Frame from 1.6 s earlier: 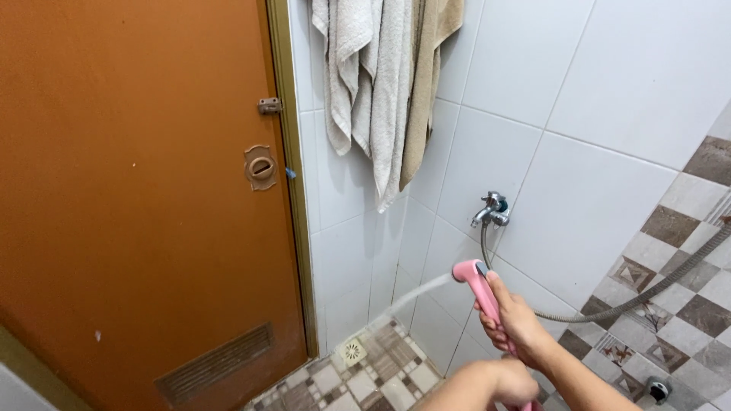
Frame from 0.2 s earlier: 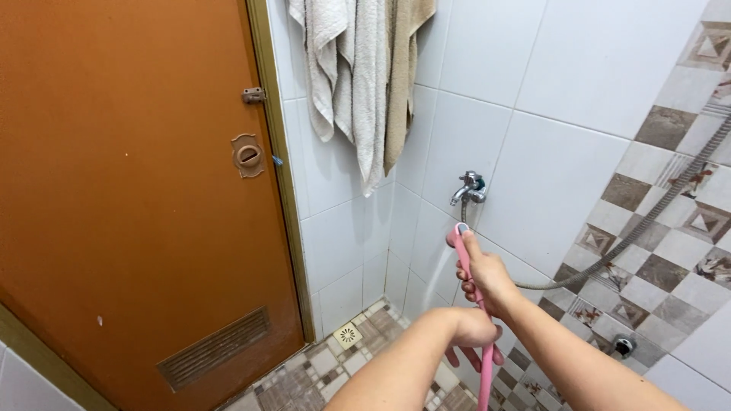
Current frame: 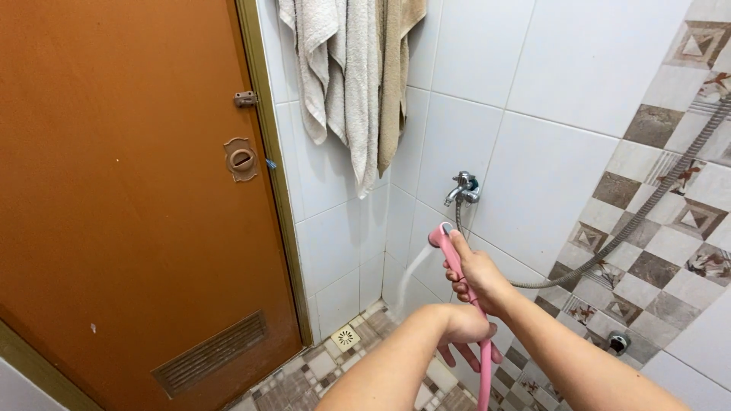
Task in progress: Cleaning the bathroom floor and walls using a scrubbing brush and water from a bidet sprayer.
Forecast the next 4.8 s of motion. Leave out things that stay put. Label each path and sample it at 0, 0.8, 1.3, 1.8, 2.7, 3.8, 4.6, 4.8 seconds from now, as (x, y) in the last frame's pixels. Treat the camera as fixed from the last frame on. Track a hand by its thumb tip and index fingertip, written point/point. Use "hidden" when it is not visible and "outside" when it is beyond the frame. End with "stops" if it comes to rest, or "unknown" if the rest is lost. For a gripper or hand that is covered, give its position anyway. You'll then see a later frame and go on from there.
pink bidet sprayer with hose: (453, 259) (481, 270) (473, 264) (475, 250) (484, 224) outside outside (691, 389)
left hand: (492, 330)/(495, 348) (519, 337)/(518, 361) (522, 338)/(524, 364) (508, 317)/(504, 333) (472, 273)/(469, 287) (659, 332)/(650, 340) (670, 357)/(678, 364) (664, 366)/(678, 376)
right hand: (455, 230)/(450, 265) (482, 241)/(463, 263) (474, 234)/(468, 272) (479, 222)/(467, 258) (485, 198)/(482, 216) outside outside (690, 382)/(671, 397)

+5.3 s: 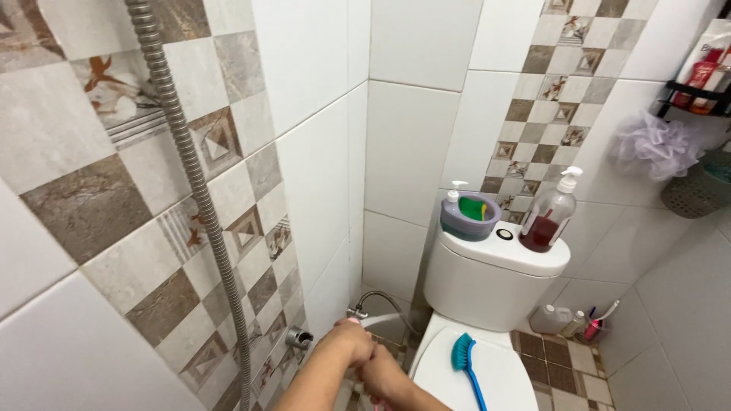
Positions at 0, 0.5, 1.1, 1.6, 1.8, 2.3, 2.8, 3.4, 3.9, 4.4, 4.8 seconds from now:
pink bidet sprayer with hose: (355, 328) (376, 318) (411, 353) (417, 324) (418, 323) (391, 308) (389, 357) (390, 353) (388, 336) (387, 302) (384, 295)
left hand: (369, 338)/(360, 336) (389, 327)/(379, 334) (414, 327)/(396, 335) (437, 324)/(396, 293) (439, 324)/(398, 290) (412, 319)/(383, 304) (406, 324)/(386, 328) (409, 322)/(386, 332) (407, 319)/(379, 325) (414, 311)/(384, 309) (413, 310)/(386, 302)
right hand: (362, 364)/(354, 359) (379, 346)/(369, 345) (403, 327)/(398, 352) (421, 317)/(418, 340) (418, 322)/(416, 339) (394, 317)/(390, 336) (384, 326)/(377, 349) (382, 323)/(377, 344) (378, 321)/(372, 337) (383, 315)/(381, 327) (382, 311)/(378, 326)

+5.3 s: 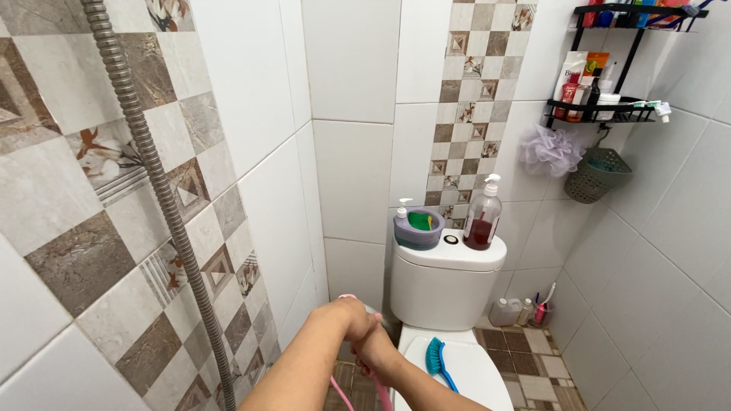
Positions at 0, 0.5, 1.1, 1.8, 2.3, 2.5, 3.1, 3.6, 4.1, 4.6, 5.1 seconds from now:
pink bidet sprayer with hose: (354, 311) (355, 306) (352, 309) (352, 312) (352, 310) (364, 300) (464, 281) (491, 275) (513, 278) (512, 275) (517, 271)
left hand: (379, 314)/(353, 315) (384, 311)/(359, 314) (380, 316)/(360, 321) (381, 317)/(357, 319) (381, 316)/(357, 320) (391, 316)/(362, 304) (482, 295)/(452, 262) (512, 289)/(493, 277) (533, 292)/(507, 287) (541, 293)/(509, 293) (542, 289)/(510, 283)
right hand: (352, 325)/(349, 335) (355, 321)/(353, 332) (354, 323)/(353, 337) (356, 332)/(357, 344) (354, 331)/(355, 337) (363, 326)/(367, 334) (459, 287)/(451, 295) (487, 285)/(473, 292) (506, 284)/(494, 288) (504, 287)/(495, 289) (509, 277)/(501, 283)

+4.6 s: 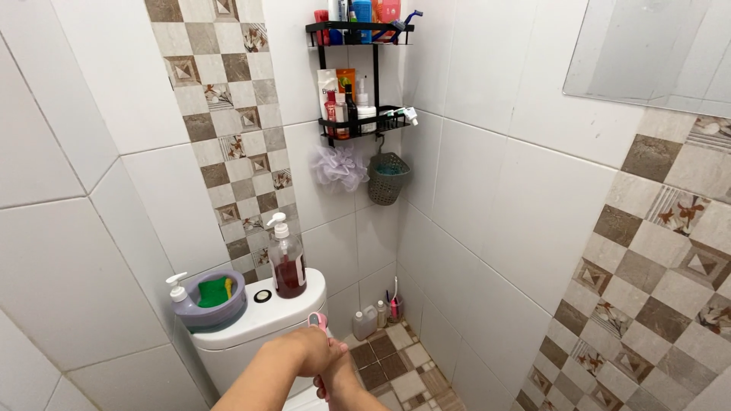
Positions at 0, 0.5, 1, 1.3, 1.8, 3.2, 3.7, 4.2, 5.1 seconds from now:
pink bidet sprayer with hose: (323, 329) (328, 321) (332, 320) (332, 320) (343, 316) (354, 311) (364, 314) (364, 315) (356, 324)
left hand: (347, 348)/(322, 355) (350, 339)/(323, 339) (353, 335)/(328, 338) (355, 335)/(328, 334) (365, 337)/(328, 319) (370, 334)/(337, 318) (332, 352)/(308, 340) unknown
right hand: (322, 342)/(314, 349) (324, 330)/(318, 339) (327, 326)/(321, 338) (329, 329)/(322, 339) (335, 315)/(331, 335) (344, 302)/(338, 325) (355, 303)/(350, 328) (355, 305)/(349, 329) (346, 312)/(335, 331)

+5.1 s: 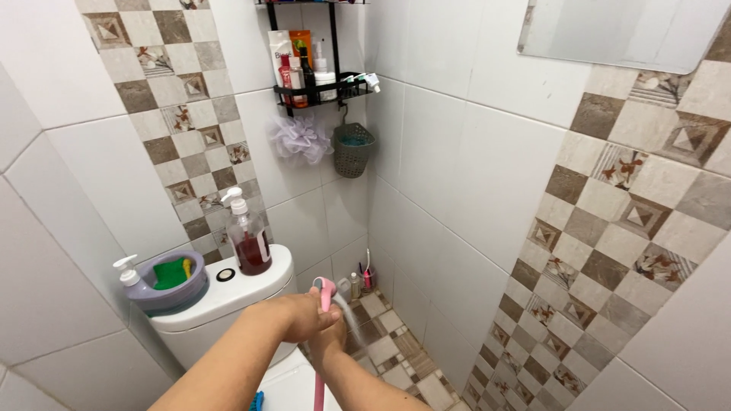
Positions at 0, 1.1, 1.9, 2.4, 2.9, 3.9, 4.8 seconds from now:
pink bidet sprayer with hose: (326, 298) (342, 303) (359, 319) (356, 317) (355, 288) (355, 273) (359, 302)
left hand: (340, 315)/(314, 322) (336, 323)/(305, 333) (341, 323)/(312, 328) (339, 323)/(312, 327) (349, 317)/(326, 319) (345, 346)/(339, 307) (348, 368)/(366, 346)
right hand: (314, 287)/(306, 307) (337, 288)/(330, 319) (359, 292)/(354, 322) (358, 287)/(353, 319) (358, 260)/(349, 282) (361, 243)/(354, 259) (363, 273)/(356, 286)

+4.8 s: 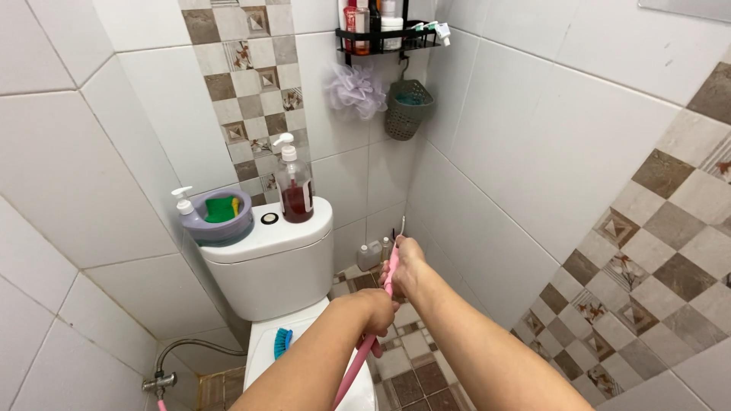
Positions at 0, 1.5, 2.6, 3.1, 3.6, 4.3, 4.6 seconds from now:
pink bidet sprayer with hose: (393, 265) (478, 316) (487, 318) (452, 308) (446, 273) (390, 218) (339, 201)
left hand: (376, 326)/(394, 308) (460, 381)/(441, 393) (459, 381)/(469, 365) (439, 354)/(427, 345) (435, 311)/(424, 314) (391, 246)/(381, 253) (344, 228)/(336, 238)
right hand: (399, 237)/(390, 249) (500, 281)/(481, 296) (510, 289)/(488, 295) (474, 279)/(444, 296) (466, 240)/(442, 264) (397, 191)/(385, 215) (344, 176)/(333, 201)

